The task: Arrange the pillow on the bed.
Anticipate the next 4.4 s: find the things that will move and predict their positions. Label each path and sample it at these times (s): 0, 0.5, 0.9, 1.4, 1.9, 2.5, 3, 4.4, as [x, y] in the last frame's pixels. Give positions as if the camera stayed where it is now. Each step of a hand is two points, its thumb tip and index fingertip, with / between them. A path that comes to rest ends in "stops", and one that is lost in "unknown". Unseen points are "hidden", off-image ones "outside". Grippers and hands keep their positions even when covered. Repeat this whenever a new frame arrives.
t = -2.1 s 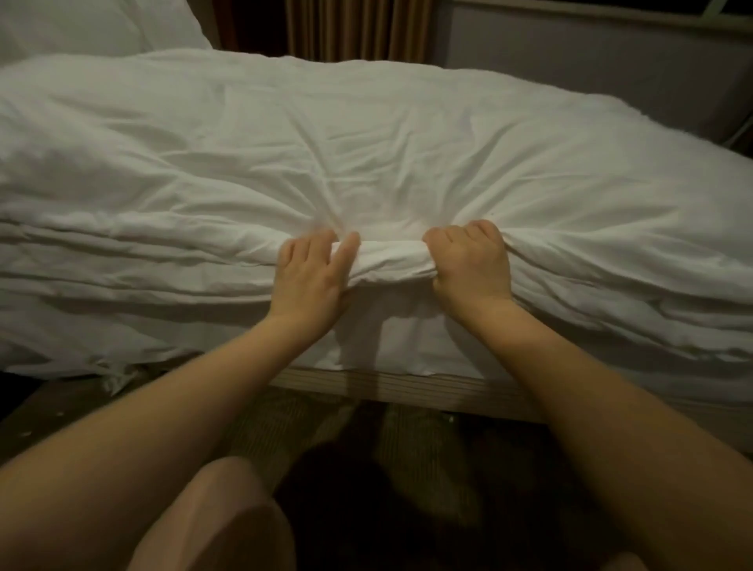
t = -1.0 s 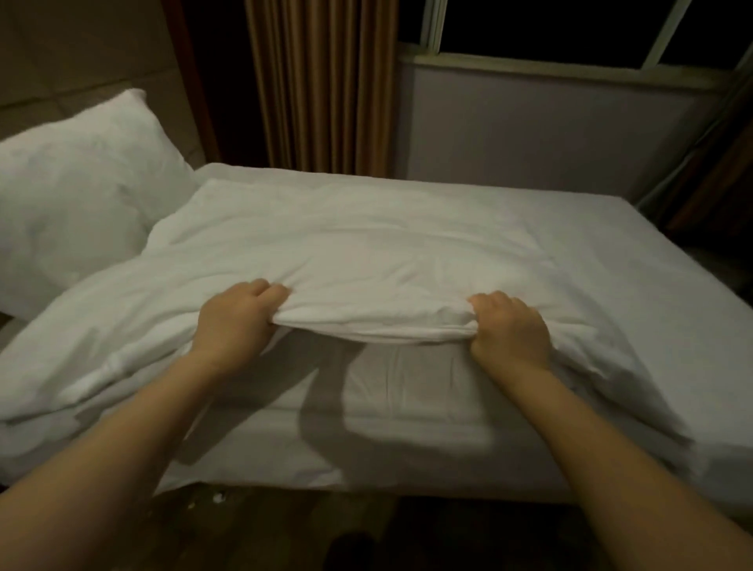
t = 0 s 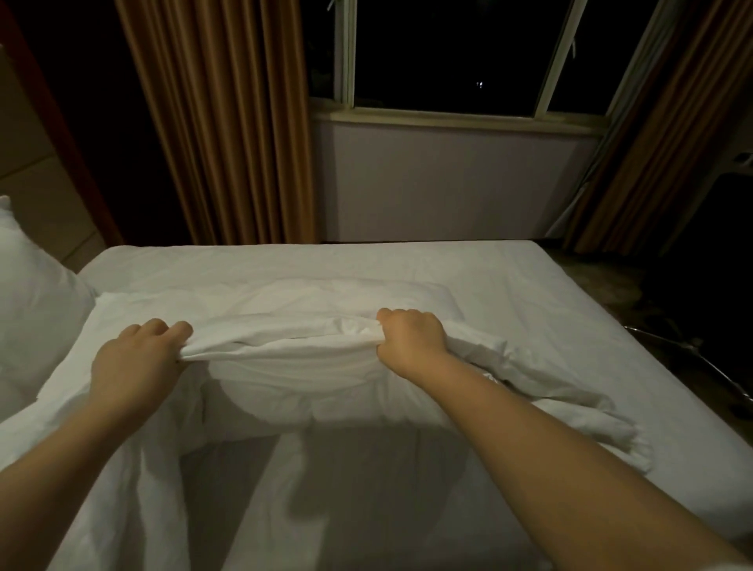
white duvet: [294, 347] [242, 501] outside outside [288, 394] [312, 351] [302, 367] [312, 377]
left hand: [183, 359]/[181, 345] outside outside outside [147, 329]/[164, 312] [236, 300]/[231, 298] [244, 322]/[242, 322] [288, 354]/[283, 344]
right hand: [388, 333]/[382, 322] outside/[415, 552] outside outside/[488, 532] [399, 308]/[394, 310] [361, 286]/[360, 291] [356, 313]/[354, 316] [323, 344]/[332, 334]

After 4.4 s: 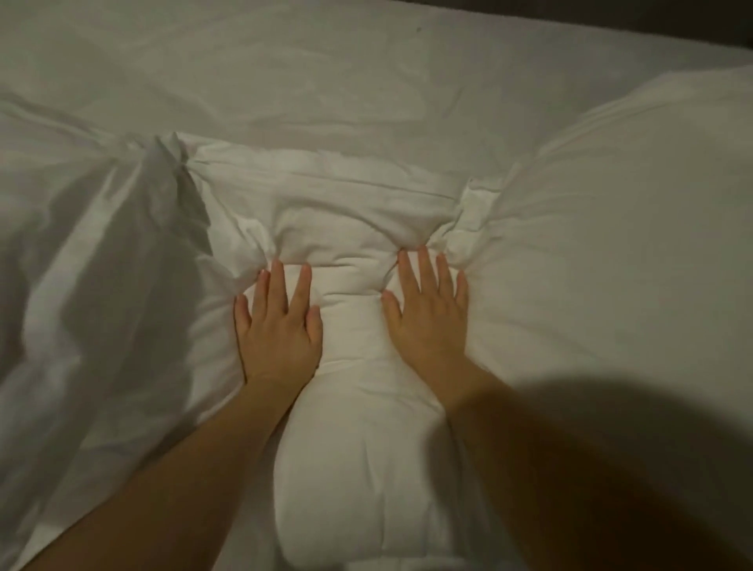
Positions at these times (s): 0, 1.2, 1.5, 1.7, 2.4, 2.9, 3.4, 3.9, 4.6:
white duvet: [359, 353] [335, 313] [335, 313] [330, 302] [360, 250] [344, 292] [369, 309] [396, 308] [398, 335]
left hand: [311, 307]/[301, 274] outside outside outside outside unknown
right hand: [389, 294]/[406, 262] outside outside outside outside outside outside outside outside

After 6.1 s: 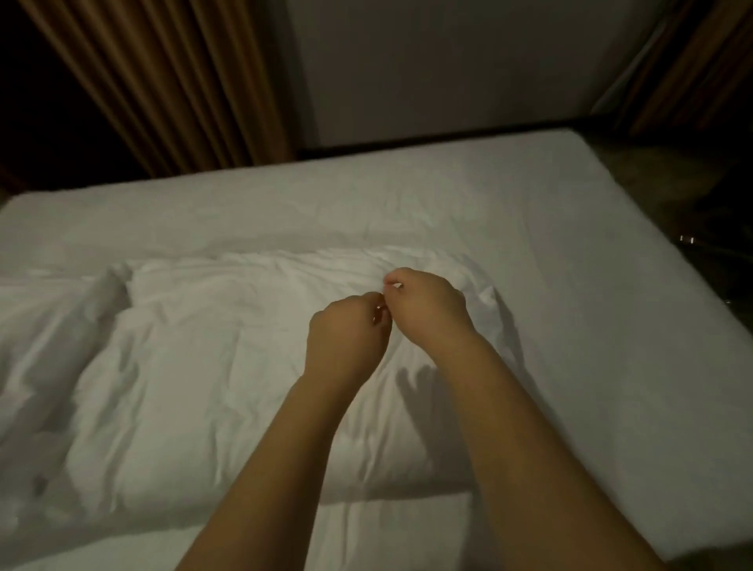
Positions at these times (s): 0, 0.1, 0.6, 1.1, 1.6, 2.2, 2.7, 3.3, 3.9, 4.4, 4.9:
white duvet: [224, 383] [224, 383] [224, 383] [224, 383] [224, 383] [224, 383] [204, 373] [179, 380] [147, 382] [155, 385] [190, 410]
left hand: [382, 301]/[382, 316] [352, 281]/[356, 297] unknown
right hand: [393, 281]/[381, 280] [370, 258]/[357, 253] unknown

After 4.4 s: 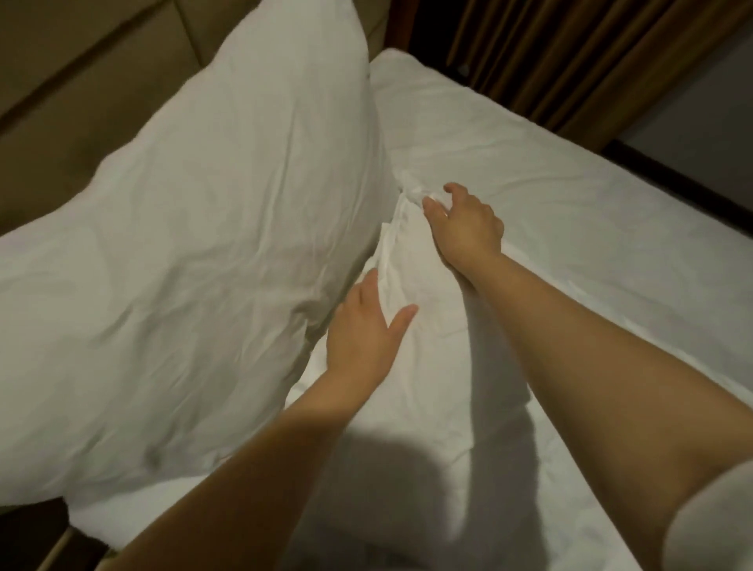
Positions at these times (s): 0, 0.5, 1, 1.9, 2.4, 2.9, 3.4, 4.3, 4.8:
white duvet: [494, 412] [491, 446] [486, 431] [473, 460] [498, 472] [508, 450] [513, 444] [512, 440] [486, 445]
left hand: [414, 298]/[374, 264] [437, 301]/[394, 266] [403, 250]/[396, 246] [414, 311]/[364, 284] [443, 336]/[395, 305] [430, 337]/[376, 301] [420, 362]/[382, 326] [425, 309]/[366, 277] [399, 270]/[393, 268]
right hand: [431, 195]/[449, 186] [462, 263]/[459, 293] [459, 202]/[458, 224] [419, 264]/[435, 262] [458, 284]/[473, 296] [456, 263]/[454, 278] [423, 245]/[416, 267] [433, 249]/[419, 271] [438, 336]/[446, 298]

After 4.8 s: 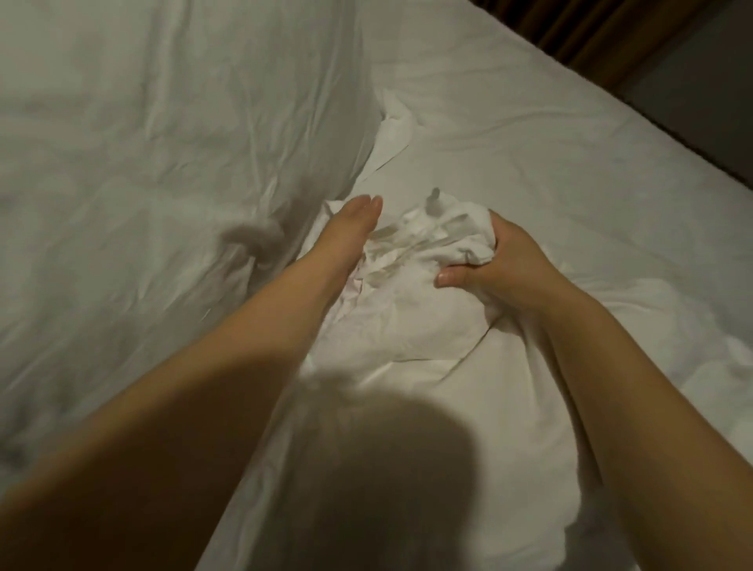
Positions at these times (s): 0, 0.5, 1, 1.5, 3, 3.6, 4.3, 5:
white duvet: [471, 412] [470, 395] [462, 351] [459, 388] [550, 411] [551, 407] [554, 396] [578, 427]
left hand: [380, 196]/[372, 199] [449, 98]/[454, 84] [457, 72]/[459, 68] [405, 198]/[369, 180] [266, 440]/[259, 430] [253, 446]/[245, 425] [271, 456]/[259, 448] [502, 405]/[494, 350]
right hand: [431, 279]/[444, 227] [473, 244]/[493, 184] [418, 148]/[430, 102] [387, 147]/[414, 123] [257, 461]/[289, 407] [222, 459]/[213, 353] [260, 456]/[259, 364] [507, 391]/[494, 340]

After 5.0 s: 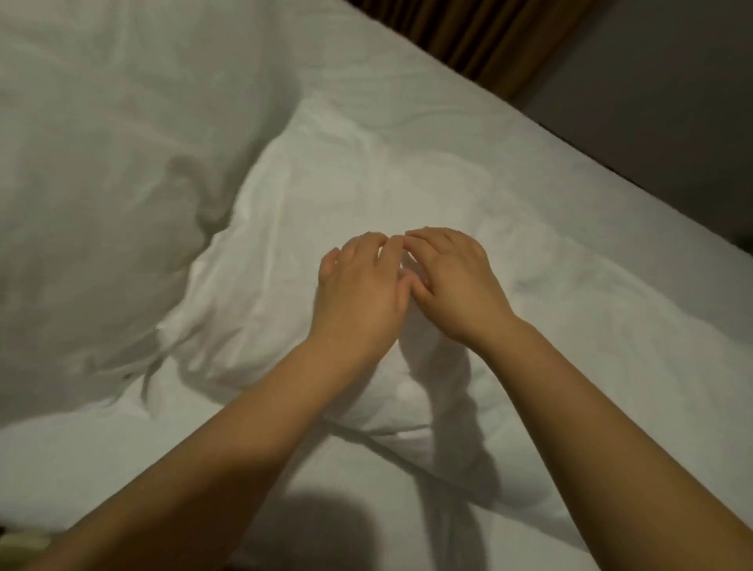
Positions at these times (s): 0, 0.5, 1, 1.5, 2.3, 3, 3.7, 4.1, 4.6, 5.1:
white duvet: [494, 341] [494, 341] [554, 375] [576, 377] [598, 407] [598, 407] [579, 397] [580, 377] [579, 377] [579, 385]
left hand: [400, 272]/[394, 241] [720, 457]/[707, 423] [747, 481]/[735, 454] [742, 471]/[727, 437] outside [449, 421]/[420, 365] [371, 471]/[373, 453] [384, 492]/[387, 473] [396, 482]/[393, 438] [395, 455]/[393, 447]
right hand: [404, 265]/[398, 242] [721, 443]/[745, 423] [728, 476]/[707, 472] [727, 465]/[710, 456] outside [430, 412]/[423, 363] [392, 474]/[400, 443] [395, 466]/[364, 416] [423, 468]/[399, 434] [411, 478]/[420, 422]

